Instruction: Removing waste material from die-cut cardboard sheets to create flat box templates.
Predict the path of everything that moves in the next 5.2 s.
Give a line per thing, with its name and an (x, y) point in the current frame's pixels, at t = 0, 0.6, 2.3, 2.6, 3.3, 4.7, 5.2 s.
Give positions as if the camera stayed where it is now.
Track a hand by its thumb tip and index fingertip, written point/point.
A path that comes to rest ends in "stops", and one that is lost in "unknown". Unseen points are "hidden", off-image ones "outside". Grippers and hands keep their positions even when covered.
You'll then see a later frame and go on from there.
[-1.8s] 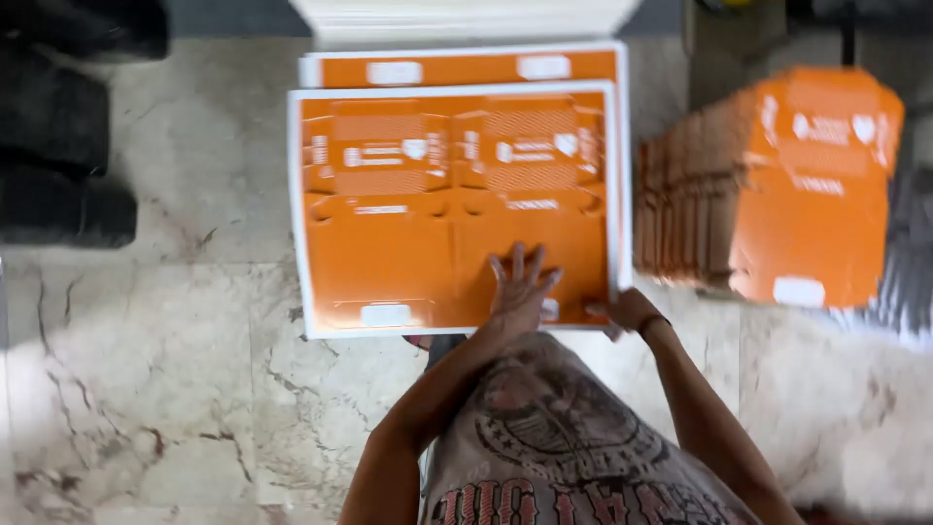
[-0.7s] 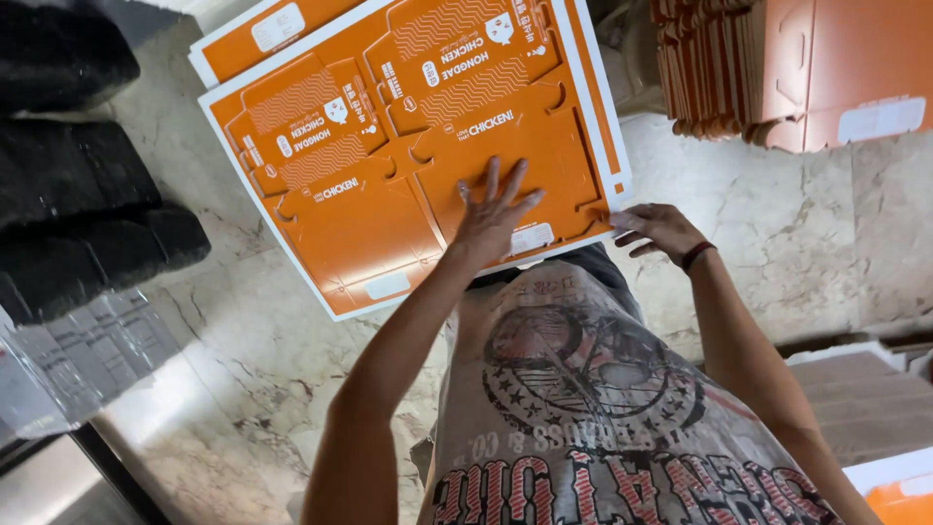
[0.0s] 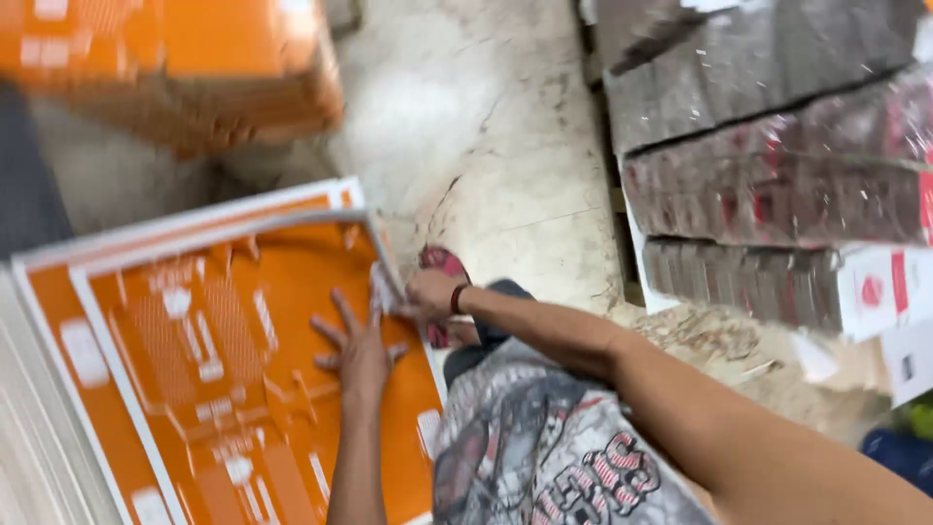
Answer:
orange cardboard waste frame with white border: (255, 405) (266, 322) (315, 294) (314, 290) (284, 319) (296, 400) (298, 395)
right hand: (400, 316)/(419, 304) (390, 345)/(412, 331) (407, 352)/(426, 355) (403, 346)/(411, 354) (397, 339)/(423, 336) (411, 377)/(438, 376) (396, 377)/(430, 389)

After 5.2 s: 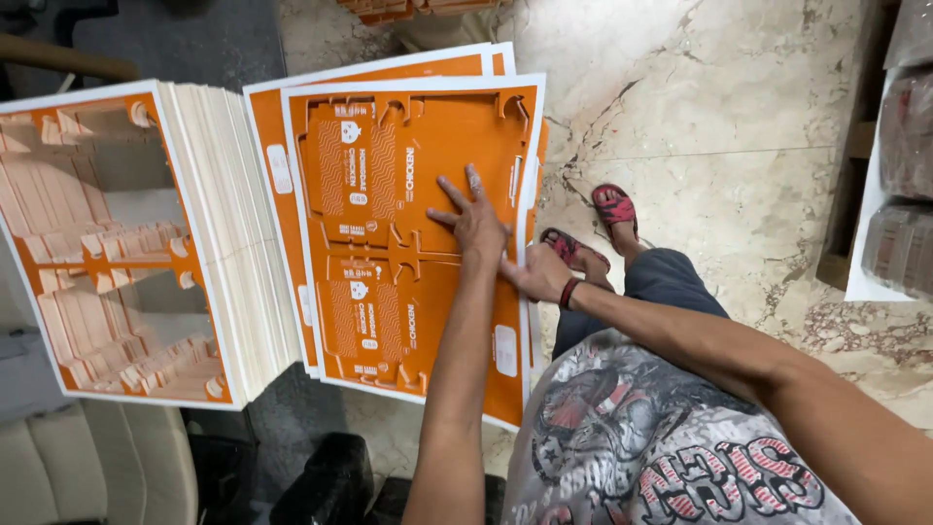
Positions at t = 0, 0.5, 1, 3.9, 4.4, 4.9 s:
orange cardboard waste frame with white border: (408, 251) (412, 255) (403, 255) (361, 197) stops
orange flat chicken box template: (411, 172) (411, 172) (411, 172) (405, 168) (437, 151) (430, 226)
left hand: (508, 228)/(465, 172) (545, 223)/(511, 188) (525, 215)/(504, 200) unknown
right hand: (497, 263)/(528, 286) (511, 281)/(525, 291) (567, 145)/(563, 149) (412, 134)/(395, 110) (441, 89)/(410, 27) (434, 70)/(425, 69)

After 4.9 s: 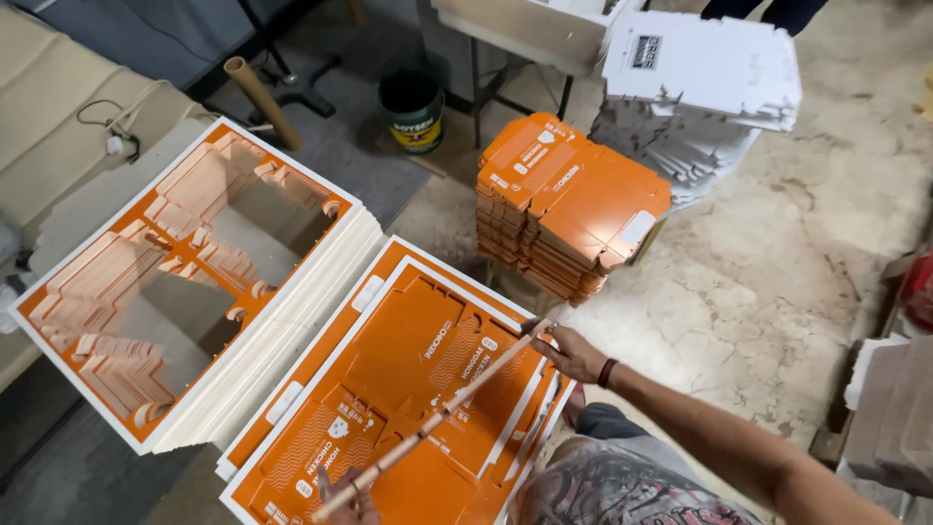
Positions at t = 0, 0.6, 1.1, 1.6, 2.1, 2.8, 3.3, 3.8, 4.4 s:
orange cardboard waste frame with white border: (397, 426) (397, 426) (397, 426) (397, 426) (397, 426) (397, 426) (361, 439) (365, 495) outside
orange flat chicken box template: (437, 420) (567, 171) (581, 184) stops
orange flat chicken box template: (350, 478) (350, 478) (350, 478) (350, 478) (350, 478) (350, 478) (364, 490) (368, 491) (359, 499)
left hand: (368, 480)/(315, 466) (454, 162)/(435, 136) (559, 205)/(520, 233) (592, 227)/(554, 253) (509, 182)/(489, 203) (514, 252)/(485, 246) outside outside (448, 501)/(419, 473)
right hand: (535, 339)/(529, 332) (672, 208)/(660, 215) (667, 165)/(674, 173) (608, 157)/(624, 160) (540, 124)/(552, 131) (559, 131)/(556, 127) (568, 380)/(579, 365) (503, 481)/(494, 483) (483, 489)/(494, 491)

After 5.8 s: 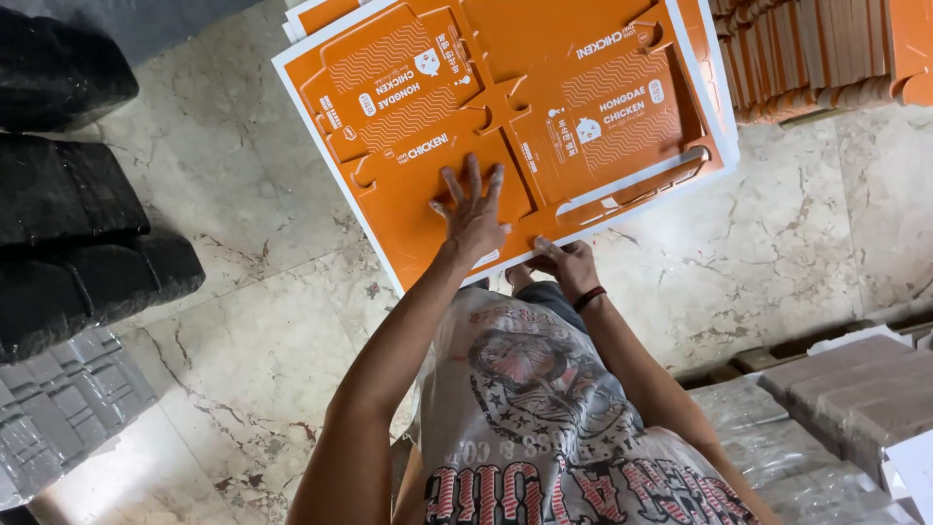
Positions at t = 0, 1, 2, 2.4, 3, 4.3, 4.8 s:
orange cardboard waste frame with white border: (503, 117) (500, 102) (523, 119) (506, 114) (492, 135) (503, 129) (492, 118)
left hand: (511, 225)/(497, 167) (531, 237)/(511, 162) (529, 231)/(514, 167) (442, 277)/(476, 222) (436, 272)/(469, 224) (452, 262)/(454, 218) (382, 225)/(342, 175)
right hand: (538, 237)/(539, 245) (541, 239)/(551, 244) (544, 230)/(553, 224) (490, 265)/(493, 273) (447, 287)/(451, 288) (418, 301)/(418, 312) (659, 228)/(676, 220)

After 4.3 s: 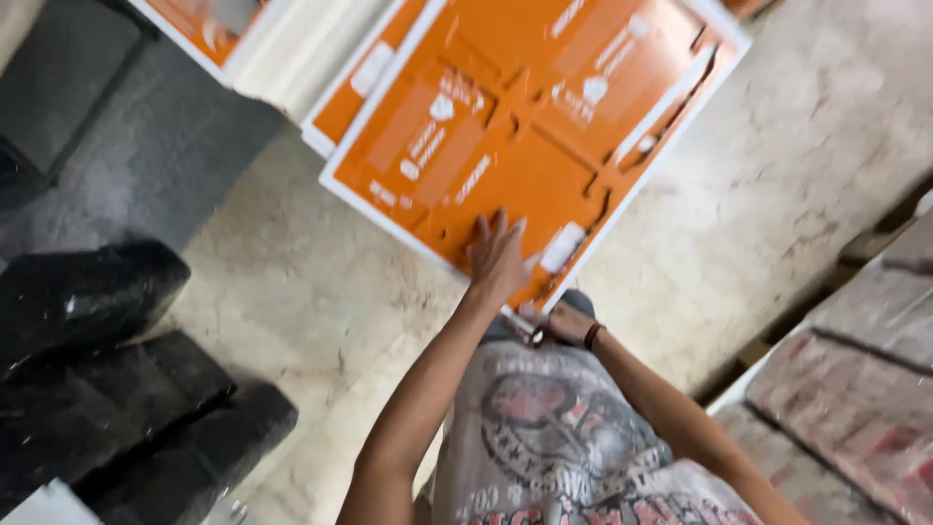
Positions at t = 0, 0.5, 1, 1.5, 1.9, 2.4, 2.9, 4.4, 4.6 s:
orange cardboard waste frame with white border: (528, 120) (503, 126) (491, 138) (507, 140) (521, 136) (509, 131) (521, 123) outside outside
left hand: (537, 257)/(520, 217) (460, 252)/(407, 227) (447, 243)/(406, 219) (448, 249)/(412, 223) (452, 255)/(414, 223) (441, 227)/(410, 207) (454, 217)/(420, 208) outside outside
right hand: (519, 311)/(523, 323) (711, 142)/(723, 127) (694, 43)/(705, 21) outside outside outside outside outside outside

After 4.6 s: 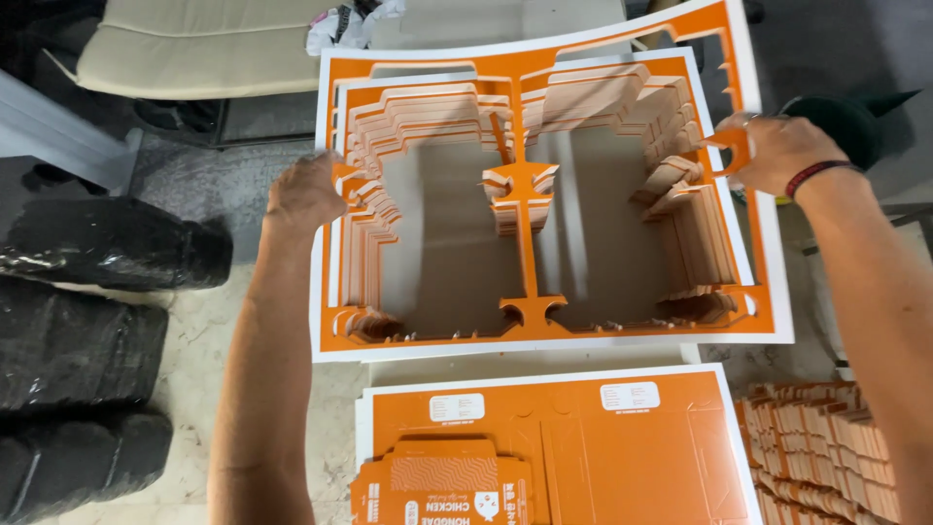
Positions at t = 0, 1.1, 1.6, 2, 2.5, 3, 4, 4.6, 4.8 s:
orange cardboard waste frame with white border: (525, 187) (543, 221) stops
orange flat chicken box template: (445, 489) (445, 489) (455, 520) (442, 520) outside (399, 490) (504, 445) outside (921, 510)
left hand: (332, 205)/(340, 165) (292, 316)/(226, 260) outside outside outside outside outside outside outside
right hand: (728, 182)/(721, 134) (778, 308)/(843, 272) outside outside outside outside outside outside outside

